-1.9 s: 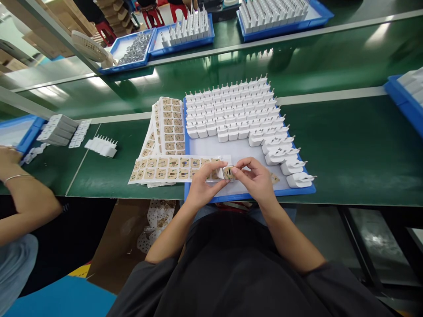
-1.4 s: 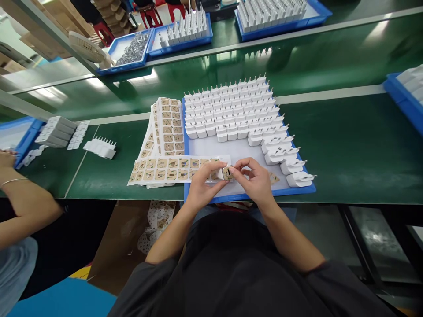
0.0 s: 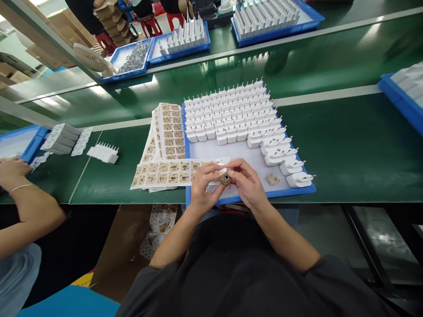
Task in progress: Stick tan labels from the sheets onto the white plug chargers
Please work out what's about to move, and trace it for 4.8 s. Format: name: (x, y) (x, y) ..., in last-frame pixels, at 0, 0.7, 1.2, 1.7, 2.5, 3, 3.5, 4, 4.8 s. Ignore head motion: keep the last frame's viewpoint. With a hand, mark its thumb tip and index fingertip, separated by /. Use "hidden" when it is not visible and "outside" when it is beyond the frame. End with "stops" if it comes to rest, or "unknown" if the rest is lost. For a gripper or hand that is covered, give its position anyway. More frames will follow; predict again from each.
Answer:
white plug charger: (224, 175) (222, 177) (214, 171) (120, 151) (116, 160) stops
white plug charger: hidden hidden hidden hidden hidden hidden hidden (221, 138) (225, 170)
tan label: hidden hidden hidden hidden hidden hidden hidden (232, 164) (233, 182)
left hand: (226, 180)/(221, 177) (228, 182)/(219, 170) (219, 176)/(214, 163) (128, 157)/(117, 154) (203, 161)/(206, 155) (211, 163)/(214, 156) (215, 163)/(216, 154) (222, 146)/(222, 131) (228, 180)/(221, 164)
right hand: (228, 170)/(226, 169) (231, 174)/(229, 174) (252, 171)/(248, 170) (249, 172)/(249, 169) (225, 165)/(223, 158) (223, 161)/(216, 158) (220, 164)/(219, 167) (240, 160)/(239, 161) (237, 176)/(237, 176)

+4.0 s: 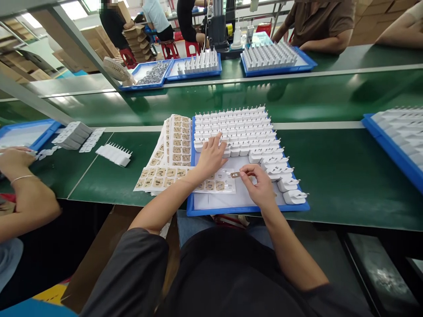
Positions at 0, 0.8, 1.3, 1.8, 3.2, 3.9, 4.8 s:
white plug charger: (225, 151) (228, 180) (228, 179) (230, 182) stops
tan label: (235, 175) (235, 191) (236, 189) (233, 182) stops
left hand: (225, 158)/(227, 145) (230, 189)/(224, 174) (228, 187)/(226, 173) (231, 189)/(229, 176) stops
right hand: (242, 172)/(241, 173) (239, 185)/(239, 186) (239, 183)/(240, 183) (238, 177)/(240, 176) stops

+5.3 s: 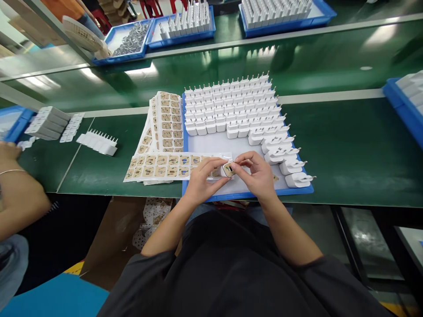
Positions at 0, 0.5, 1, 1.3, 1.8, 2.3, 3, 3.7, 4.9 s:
white plug charger: (226, 169) (225, 168) (226, 169) (229, 170) (228, 172) (216, 163) (119, 151) stops
tan label: (227, 170) (225, 170) (227, 173) (231, 176) (229, 174) (242, 170) hidden hidden hidden
left hand: (229, 177)/(229, 163) (227, 175)/(225, 163) (229, 176)/(225, 168) (229, 176)/(231, 174) (229, 179)/(226, 170) (218, 171)/(213, 158) (122, 150)/(112, 152) (185, 154)/(186, 147) (211, 172)/(215, 161)
right hand: (233, 164)/(236, 163) (230, 165)/(233, 158) (232, 168)/(230, 163) (232, 169)/(232, 167) (233, 173)/(229, 164) (244, 165)/(242, 164) (246, 164)/(244, 157) (223, 160)/(219, 154) (229, 172)/(229, 173)

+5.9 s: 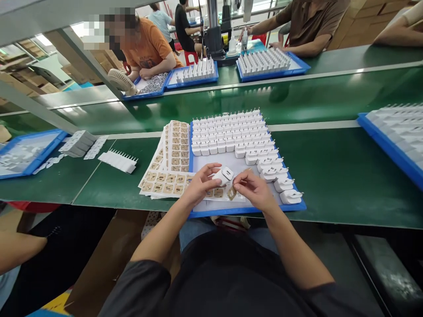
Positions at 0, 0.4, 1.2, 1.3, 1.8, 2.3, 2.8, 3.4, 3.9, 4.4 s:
white plug charger: (223, 176) (223, 177) (225, 183) (226, 183) (226, 184) (225, 182) (223, 184) (224, 188) (181, 165) (133, 171)
tan label: (231, 192) (228, 194) (231, 183) (231, 183) (229, 183) (227, 182) (224, 188) (226, 189) (241, 180) hidden
left hand: (222, 179)/(220, 167) (225, 186)/(224, 171) (228, 191)/(228, 176) (228, 191)/(228, 176) (228, 192)/(228, 177) (227, 192)/(226, 178) (227, 192)/(224, 183) (229, 196)/(227, 180) (188, 170)/(176, 159) (141, 170)/(131, 171)
right hand: (235, 185)/(235, 185) (232, 185)/(233, 186) (238, 176)/(238, 177) (237, 177)/(238, 177) (234, 178)/(236, 177) (227, 186)/(228, 177) (227, 182)/(226, 180) (232, 185)/(229, 185) (244, 178)/(242, 177) (240, 175)/(235, 173)

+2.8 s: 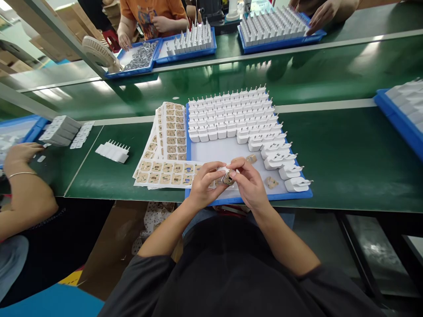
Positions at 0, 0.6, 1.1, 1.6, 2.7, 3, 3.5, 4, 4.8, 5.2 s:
white plug charger: (226, 175) (228, 179) (178, 153) (126, 161) (130, 163) stops
white plug charger: hidden hidden hidden hidden (242, 137) (242, 137) (242, 137) (240, 139) (226, 173) (223, 170)
tan label: (227, 179) (230, 180) (244, 168) hidden hidden hidden hidden hidden hidden hidden
tan label: hidden hidden hidden hidden hidden hidden (227, 173) (233, 175) (239, 198) (226, 203)
sheet of tan labels: (184, 173) (184, 173) (184, 173) (184, 173) (186, 186) stops
left hand: (229, 182)/(227, 174) (233, 186)/(230, 170) (186, 160)/(171, 147) (135, 160)/(124, 161) (218, 168)/(216, 172) (218, 169)/(216, 171) (228, 148)/(232, 130) (241, 145)/(240, 133) (223, 175)/(233, 162) (222, 175)/(225, 158)
right hand: (231, 172)/(229, 170) (236, 175)/(233, 175) (247, 166)/(245, 165) (243, 163)/(238, 161) (224, 167)/(217, 167) (219, 168)/(217, 171) (235, 170)/(234, 170) (237, 169)/(237, 170) (237, 189)/(235, 187) (227, 193)/(226, 192)

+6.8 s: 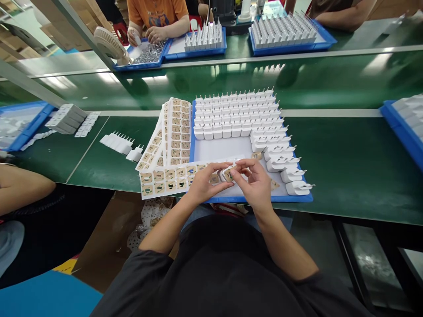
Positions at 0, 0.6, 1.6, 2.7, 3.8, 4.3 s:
white plug charger: (225, 174) (225, 174) (226, 175) (176, 157) hidden hidden
tan label: (228, 174) (227, 174) (227, 178) (246, 171) (248, 167) hidden
row of white plug chargers: (116, 143) (116, 143) (116, 143) (116, 143) (118, 142) (95, 137)
left hand: (233, 185)/(228, 168) (233, 184)/(228, 168) (233, 185)/(228, 170) (184, 163)/(169, 150) (134, 147)/(132, 140) (113, 137)/(103, 130)
right hand: (232, 170)/(236, 164) (231, 171)/(232, 162) (229, 170)/(233, 170) (247, 166)/(248, 164) (250, 164)/(250, 160) unknown

